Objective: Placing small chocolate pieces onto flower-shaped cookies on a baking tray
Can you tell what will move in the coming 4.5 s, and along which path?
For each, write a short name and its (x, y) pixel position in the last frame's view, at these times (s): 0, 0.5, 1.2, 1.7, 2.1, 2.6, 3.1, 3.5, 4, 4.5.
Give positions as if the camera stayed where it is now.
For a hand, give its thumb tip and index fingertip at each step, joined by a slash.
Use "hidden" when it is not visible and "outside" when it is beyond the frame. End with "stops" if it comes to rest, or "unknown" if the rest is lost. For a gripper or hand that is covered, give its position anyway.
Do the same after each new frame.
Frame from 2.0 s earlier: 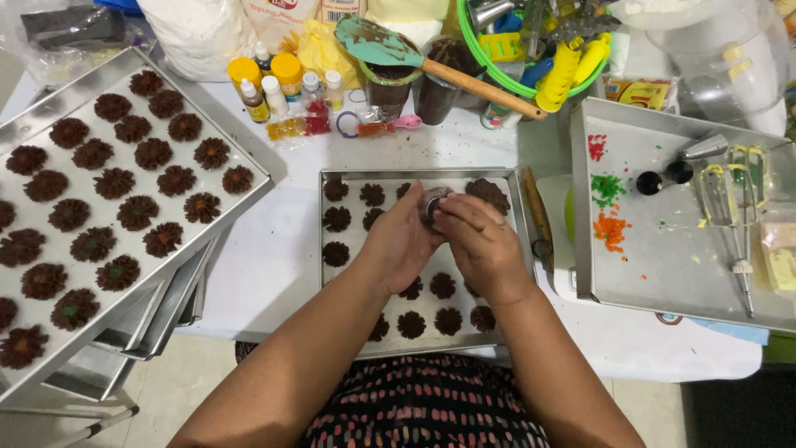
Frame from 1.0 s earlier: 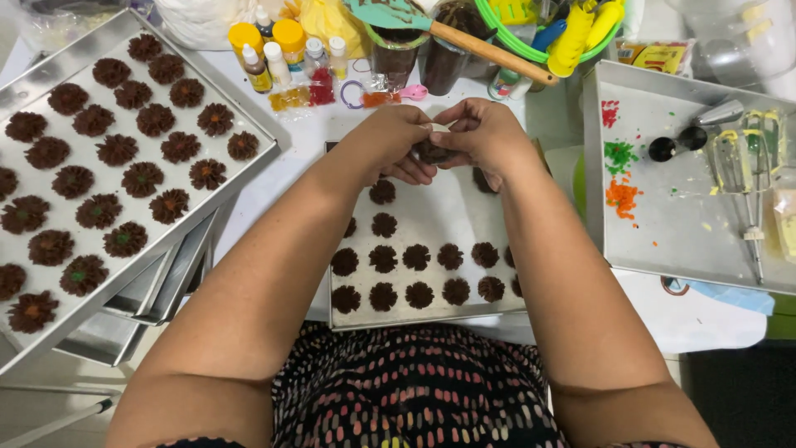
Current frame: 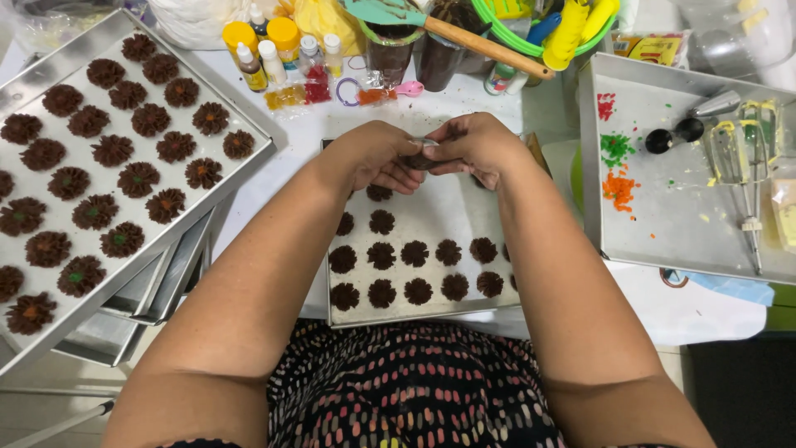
metal piping nozzle: (419, 154) (428, 163) (424, 171) (423, 173) stops
left hand: (427, 148)/(424, 152) (436, 159)/(426, 158) (432, 166)/(423, 166) (428, 161)/(418, 162) (425, 163)/(418, 165) (425, 168)/(421, 168) (418, 166)/(420, 164) (416, 167)/(419, 164) (421, 164)/(424, 161) (404, 135)/(397, 145)
right hand: (430, 153)/(435, 144) (428, 168)/(434, 155) (427, 176)/(427, 166) (422, 173)/(424, 174) (422, 165)/(421, 171) (422, 169)/(425, 177) (422, 170)/(423, 176) (420, 167)/(423, 173) (421, 168)/(425, 173) (433, 171)/(434, 168)

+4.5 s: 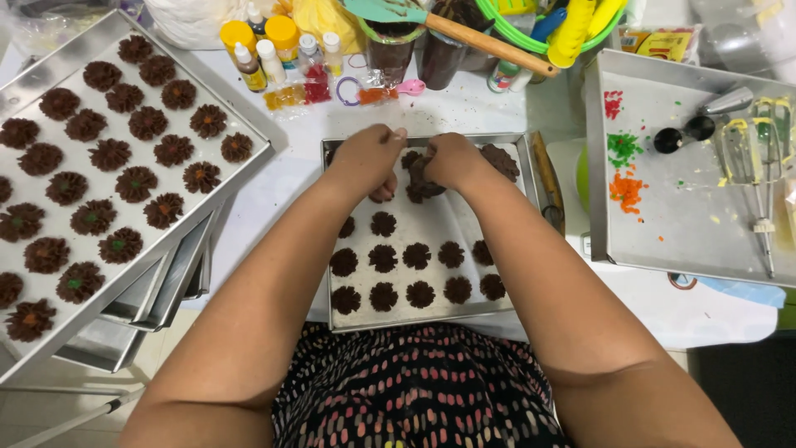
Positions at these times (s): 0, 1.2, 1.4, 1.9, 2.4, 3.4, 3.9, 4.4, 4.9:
metal piping nozzle: (423, 178) (496, 194) (495, 193) (494, 193) (498, 191) (516, 213) (509, 206) (433, 169) (397, 153)
left hand: (404, 135)/(397, 145) (396, 151)/(404, 151) (396, 150)/(403, 149) (402, 152)/(405, 154) (402, 142)/(406, 139) (499, 161)/(496, 168) (456, 161)/(459, 147) (427, 136)/(445, 137) (407, 92)/(424, 96)
right hand: (434, 170)/(435, 167) (509, 205)/(503, 185) (507, 205)/(501, 187) (507, 203)/(502, 186) (510, 200)/(506, 185) (524, 213)/(529, 206) (510, 207)/(520, 192) (428, 169)/(428, 138) (410, 118)/(412, 85)

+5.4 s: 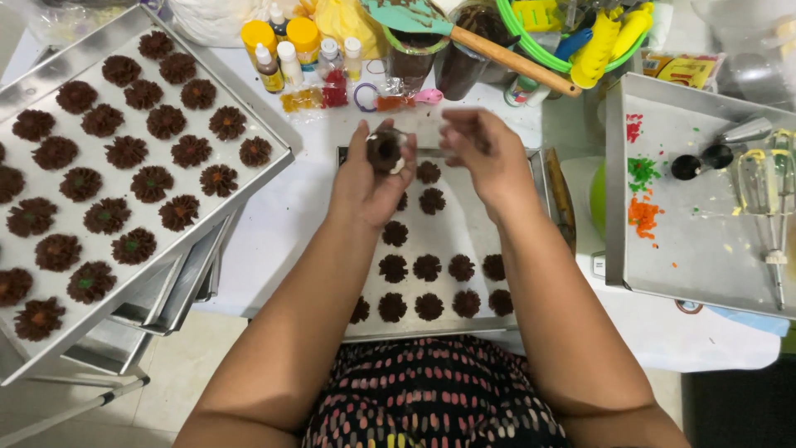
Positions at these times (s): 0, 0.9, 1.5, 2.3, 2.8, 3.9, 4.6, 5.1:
metal piping nozzle: (384, 151) (355, 160) (356, 158) (358, 158) (358, 159) (340, 158) stops
left hand: (366, 125)/(392, 125) (330, 131)/(358, 133) (332, 130)/(359, 133) (333, 129)/(362, 133) (333, 130)/(361, 132) (312, 133)/(340, 131) (315, 132)/(343, 132) (318, 132)/(345, 133)
right hand: (451, 135)/(448, 114) (476, 238)/(436, 225) (477, 235)/(449, 216) (473, 236)/(446, 219) (466, 239)/(435, 227) (501, 184)/(514, 169) (509, 193)/(521, 172) (528, 182)/(534, 174)

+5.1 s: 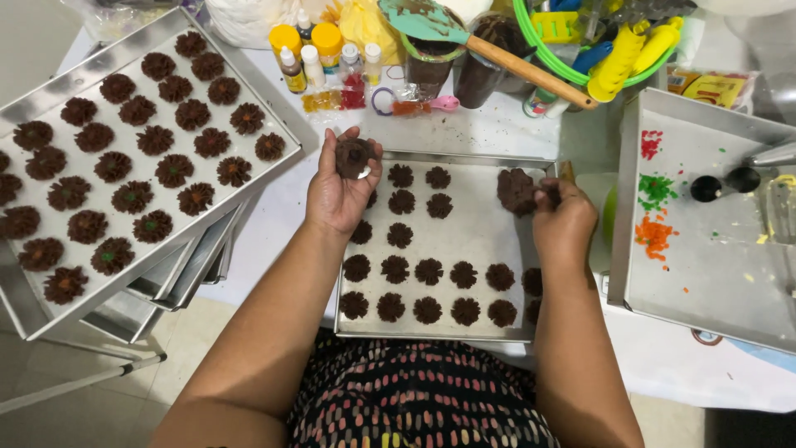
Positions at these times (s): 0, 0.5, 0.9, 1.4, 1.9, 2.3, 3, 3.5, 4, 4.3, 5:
metal piping nozzle: (354, 158) (355, 158) (357, 159) (359, 161) (422, 188) (446, 200) (446, 199) (445, 201) (447, 205) (455, 206) (456, 210)
small piece of chocolate dough: (547, 195) (545, 192) (558, 194) (553, 186) (482, 190) (449, 195) (447, 194) (451, 199) (454, 204) (456, 206) (456, 211)
left hand: (329, 130)/(356, 133) (331, 131)/(359, 133) (333, 131)/(361, 134) (333, 132)/(363, 136) (406, 156)/(434, 163) (431, 169)/(460, 174) (429, 168)/(460, 174) (426, 164)/(467, 175) (425, 168)/(467, 179) (435, 173)/(471, 179) (441, 180)/(470, 184)
right hand: (539, 194)/(545, 186) (540, 187)/(540, 172) (528, 185)/(551, 177) (554, 181)/(551, 166) (472, 199)/(501, 164) (469, 201)/(465, 184) (484, 217)/(446, 208) (445, 213)/(439, 188) (457, 216)/(438, 205) (468, 213)/(471, 180) (459, 223)/(451, 188)

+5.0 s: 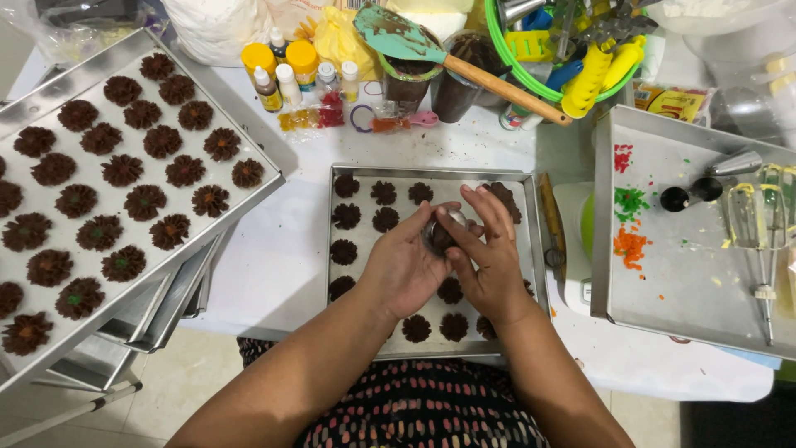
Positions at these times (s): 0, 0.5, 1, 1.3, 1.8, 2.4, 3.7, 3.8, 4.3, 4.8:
left hand: (427, 202)/(455, 206) (431, 207)/(456, 210) (428, 204)/(459, 207) (423, 207)/(453, 210) (430, 202)/(460, 207) (469, 256)/(486, 246) (434, 205)/(459, 210) (435, 203)/(461, 207) (430, 206)/(459, 212) (430, 212)/(462, 226)
right hand: (448, 247)/(438, 212) (440, 237)/(450, 229) (431, 243)/(444, 216) (436, 240)/(434, 228) (446, 247)/(458, 205) (460, 247)/(468, 239) (458, 231)/(454, 216) (446, 238)/(445, 224) (458, 241)/(451, 234) (462, 241)/(446, 241)

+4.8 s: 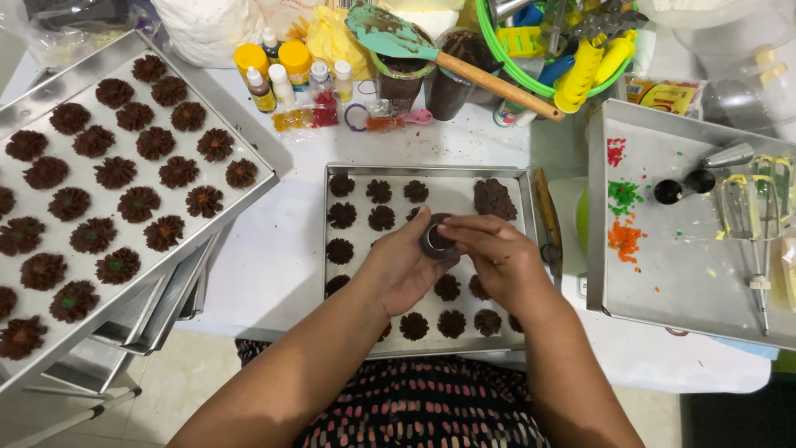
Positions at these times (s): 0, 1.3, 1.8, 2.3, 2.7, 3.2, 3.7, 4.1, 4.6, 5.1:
metal piping nozzle: (439, 236) (419, 216) (429, 224) (428, 233) (430, 232) (433, 237) (431, 242) (431, 244) stops
left hand: (425, 209)/(457, 222) (412, 190)/(421, 193) (426, 208)/(430, 212) (439, 212)/(430, 229) (437, 230)/(424, 221) (434, 231)/(428, 229) (432, 236)/(426, 234) (430, 236)/(425, 233) stops
right hand: (457, 237)/(441, 236) (494, 193)/(481, 193) (430, 217)/(434, 206) (424, 230)/(437, 217) (426, 240)/(434, 221) (430, 242)/(436, 225) (439, 237)/(433, 225) (439, 231)/(430, 228) (433, 229)/(426, 230) (429, 227)/(425, 230)

